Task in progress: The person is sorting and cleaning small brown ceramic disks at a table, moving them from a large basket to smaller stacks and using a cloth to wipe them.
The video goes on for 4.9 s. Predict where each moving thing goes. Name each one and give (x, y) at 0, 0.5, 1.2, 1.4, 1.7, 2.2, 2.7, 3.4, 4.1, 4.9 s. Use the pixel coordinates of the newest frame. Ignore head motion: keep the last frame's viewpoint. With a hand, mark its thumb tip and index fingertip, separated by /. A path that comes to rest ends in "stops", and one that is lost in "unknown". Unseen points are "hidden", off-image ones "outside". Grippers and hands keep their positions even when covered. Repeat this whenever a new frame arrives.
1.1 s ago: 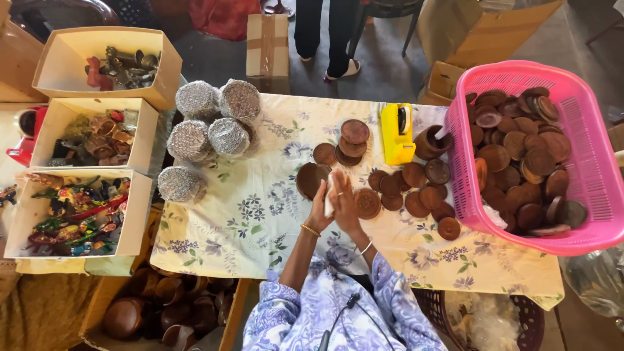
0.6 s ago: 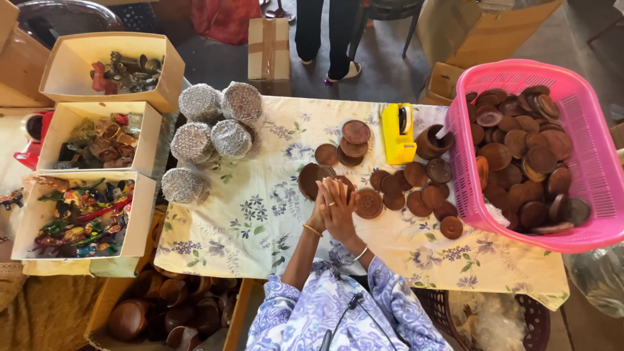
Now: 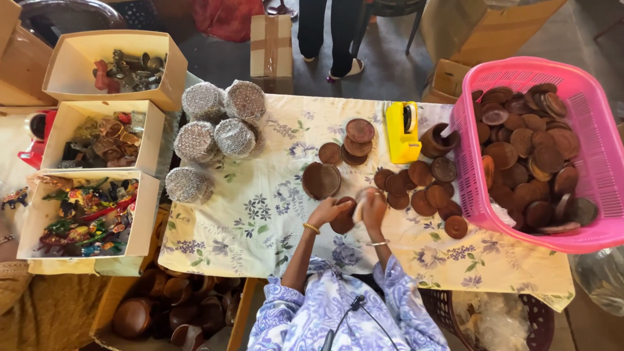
white wiping cloth: (359, 208) (369, 211) (357, 196) (359, 190) (359, 191) (359, 192) (360, 194) (369, 259) (400, 277) (436, 298)
reddish-brown ceramic disk: (342, 216) (320, 184) (284, 186) stops
brown ceramic disk: (358, 144) (358, 144) (358, 144) (358, 144) (361, 158) (344, 181) (344, 181) (341, 204) (327, 210) (308, 217)
engraved brown ceramic disk: (354, 155) (354, 155) (354, 155) (354, 155) (354, 155) (351, 153) (358, 183) stops
left hand: (349, 201)/(344, 205) (325, 191)/(329, 182) (294, 196)/(292, 190) (295, 192)/(293, 193) (292, 182)/(289, 182) (298, 177)/(297, 176) (312, 179)/(311, 173) (326, 188)/(340, 190) (402, 287)/(418, 279) (321, 207)/(315, 201)
right hand: (372, 190)/(368, 199) (385, 193)/(375, 199) (357, 175)/(362, 174) (352, 166)/(359, 156) (355, 179)/(362, 172) (340, 168)/(360, 151) (359, 171)/(362, 170) (356, 245)/(358, 238) (403, 147)/(405, 141) (418, 286)/(418, 275)

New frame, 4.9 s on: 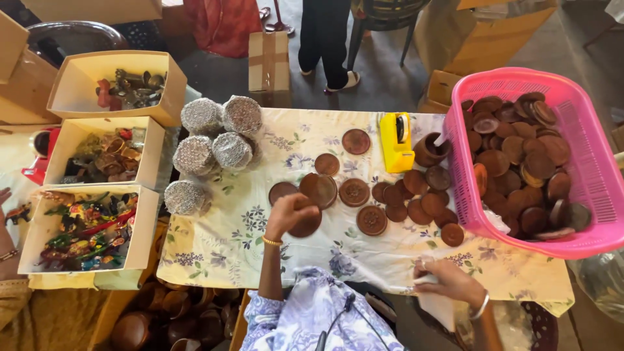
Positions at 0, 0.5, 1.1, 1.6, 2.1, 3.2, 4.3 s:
white wiping cloth: (434, 297) (327, 187) (317, 211) (353, 200) (342, 211) (317, 188) hidden
brown ceramic disk: (304, 220) (330, 202) (337, 207) (343, 211) (336, 211) hidden (323, 195)
left hand: (317, 210)/(311, 204) (321, 184)/(334, 187) (357, 198)/(350, 194) (334, 193)/(334, 184) (317, 192)/(314, 188) (307, 189)/(337, 190) (310, 187)/(331, 187)
right hand: (415, 286)/(415, 275) (330, 185)/(328, 169) (341, 211)/(337, 202) (358, 202)/(363, 193) (332, 226)/(348, 201) (316, 207)/(325, 185) (331, 203)/(332, 185)

